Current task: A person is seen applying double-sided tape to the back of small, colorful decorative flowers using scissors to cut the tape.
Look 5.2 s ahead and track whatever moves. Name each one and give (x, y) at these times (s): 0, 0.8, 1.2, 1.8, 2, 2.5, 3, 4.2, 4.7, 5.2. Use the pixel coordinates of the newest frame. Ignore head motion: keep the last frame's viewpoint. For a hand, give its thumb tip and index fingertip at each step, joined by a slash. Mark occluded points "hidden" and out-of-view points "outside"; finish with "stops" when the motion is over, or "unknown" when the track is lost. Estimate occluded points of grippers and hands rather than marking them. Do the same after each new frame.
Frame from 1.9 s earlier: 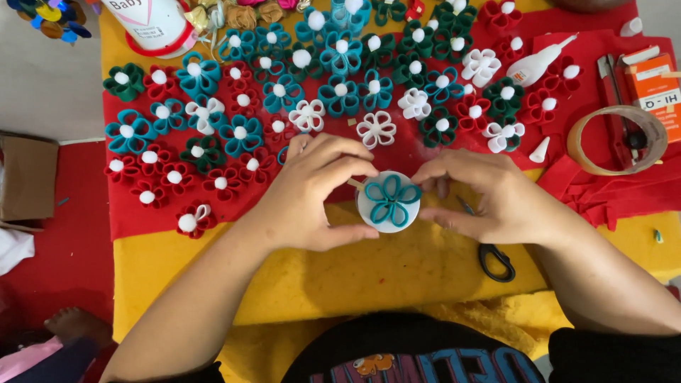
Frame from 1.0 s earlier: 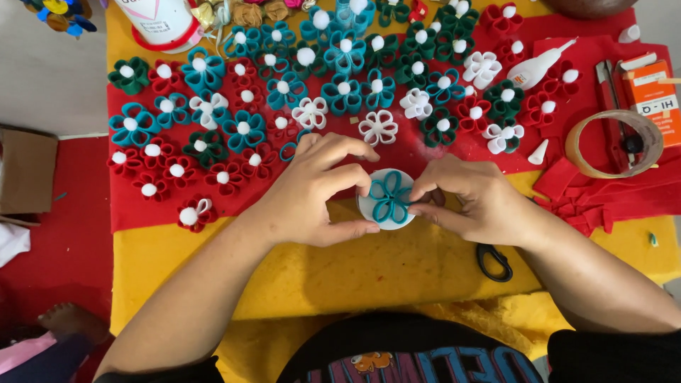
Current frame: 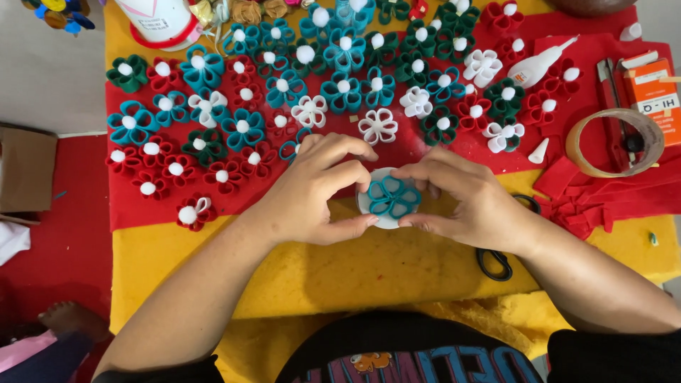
left hand: (372, 221)/(357, 196) (375, 226)/(356, 199) (369, 229)/(359, 201) (374, 224)/(358, 203) (378, 223)/(358, 202) (387, 243)/(364, 188) (378, 231)/(390, 174) (392, 222)/(394, 219) (396, 225)/(393, 216) (397, 231)/(393, 217)
right hand: (407, 224)/(396, 177) (424, 223)/(422, 208) (420, 227)/(423, 207) (408, 235)/(395, 180) (406, 235)/(393, 187) (425, 232)/(419, 173) (426, 218)/(414, 194) (415, 237)/(413, 223) (417, 229)/(413, 221) (418, 229)/(413, 221)

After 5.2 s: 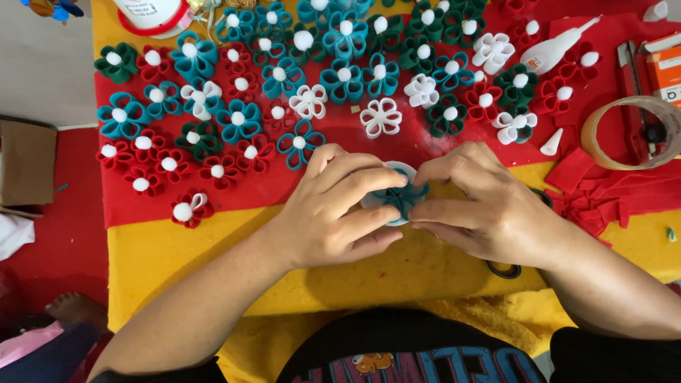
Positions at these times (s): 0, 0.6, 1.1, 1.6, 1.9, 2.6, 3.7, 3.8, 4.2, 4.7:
roll of yellow double-sided tape: (632, 134) (632, 134) (632, 134) (632, 134) (632, 134) (632, 134) (632, 134) (632, 134) (632, 134) outside
left hand: (398, 227)/(394, 212) (400, 231)/(389, 203) (390, 221)/(384, 183) (391, 223)/(385, 190) (395, 239)/(385, 188) (374, 208)/(363, 199) (291, 151)/(284, 149) (337, 165)/(321, 167) (357, 158)/(340, 162) (375, 174)/(359, 174)
right hand: (420, 224)/(415, 216) (421, 228)/(417, 204) (417, 235)/(411, 170) (414, 230)/(407, 178) (418, 239)/(414, 172) (429, 205)/(429, 180) (495, 174)/(496, 171) (574, 132)/(566, 110) outside outside

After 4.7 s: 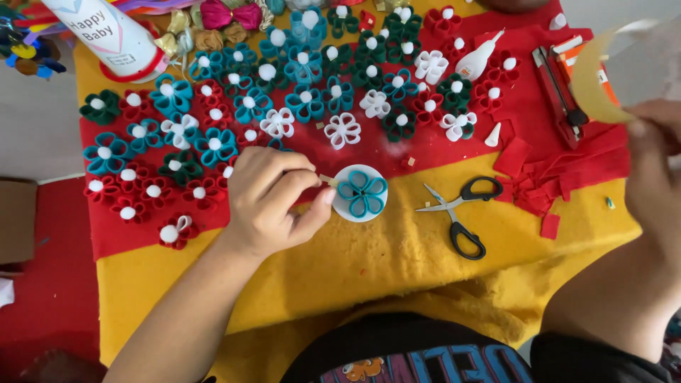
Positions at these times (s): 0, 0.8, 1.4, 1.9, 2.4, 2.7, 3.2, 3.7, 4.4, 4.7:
roll of yellow double-sided tape: (623, 72) (308, 212) (348, 265) (370, 285) (354, 283) (348, 283) (353, 287) (352, 291) stops
left hand: (332, 182)/(317, 184) (274, 188)/(275, 159) (380, 343)/(328, 182) (398, 302)/(363, 279) (377, 295)/(367, 263) (362, 291)/(357, 264) (362, 269)/(354, 260) (364, 276)/(354, 271) (360, 283)/(350, 276) (356, 282)/(340, 275)
right hand: (636, 122)/(634, 114) (381, 224)/(395, 204) (381, 286)/(377, 270) (384, 285)/(377, 285) (399, 255)/(380, 242) (464, 190)/(470, 187) (451, 223)/(460, 193) (424, 197)/(423, 190) (600, 226)/(596, 214) (601, 214)/(612, 211)

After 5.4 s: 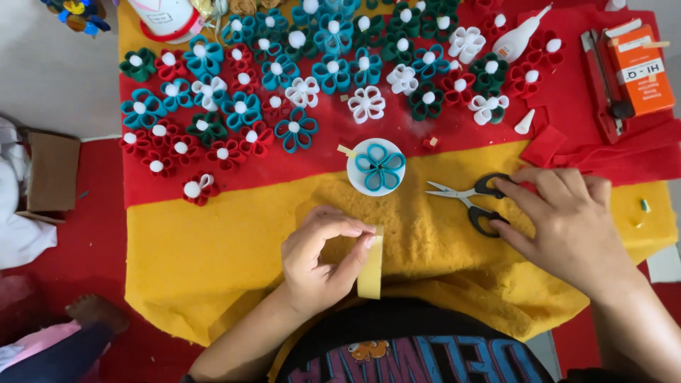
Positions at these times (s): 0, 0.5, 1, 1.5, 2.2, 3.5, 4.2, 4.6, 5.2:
black-handled scissors: (469, 196) (493, 226) (433, 228) (416, 221) stops
left hand: (370, 237)/(359, 229) (374, 240)/(366, 229) (400, 275)/(367, 231) (405, 278)/(367, 230) (405, 278)/(367, 231) (403, 274)/(365, 230) (401, 276)/(364, 229) (403, 276)/(364, 231) (358, 240)/(353, 223)
right hand: (497, 220)/(499, 177) (497, 266)/(507, 218) (453, 270)/(455, 221) (439, 261)/(444, 214) (437, 263)/(444, 215) (438, 255)/(447, 216) (448, 241)/(448, 214) (440, 249)/(447, 217) (440, 258)/(445, 214)

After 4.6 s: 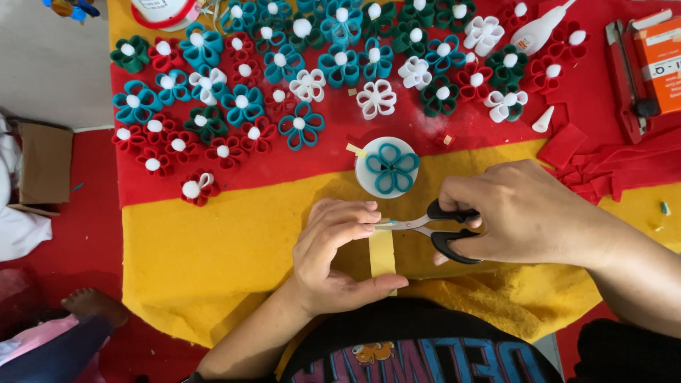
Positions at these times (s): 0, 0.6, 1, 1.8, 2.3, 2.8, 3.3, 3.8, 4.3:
thin strip of yellow tape: hidden (380, 225) (383, 226) (357, 207) (348, 172) (356, 164) (355, 160) (340, 159) (354, 161)
left hand: (409, 278)/(370, 231) (365, 240)/(359, 223) (365, 229)/(373, 220) (340, 209)/(340, 201) (344, 182)/(335, 179) (352, 168)/(340, 172) (351, 163)/(341, 160) (337, 169)/(330, 168) (350, 167)/(335, 170)
right hand: (447, 250)/(454, 218) (446, 259)/(452, 214) stops

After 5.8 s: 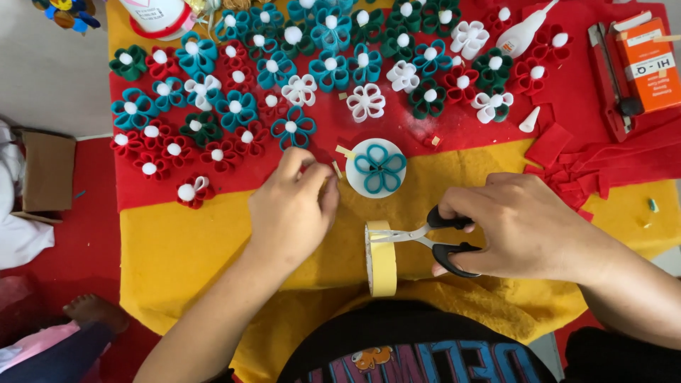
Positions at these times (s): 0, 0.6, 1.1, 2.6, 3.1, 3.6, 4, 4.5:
roll of yellow double-sided tape: (381, 259) (378, 249) stops
black-handled scissors: (425, 234) (434, 222) (442, 227) (422, 224) stops
left hand: (328, 180)/(325, 178) (387, 284)/(354, 242) (387, 281)/(343, 250) (389, 283)/(358, 228) stops
right hand: (444, 262)/(448, 220) (453, 251)/(446, 203) (473, 254)/(468, 213) (441, 254)/(448, 214) (437, 259)/(448, 216) (444, 248)/(447, 213) stops

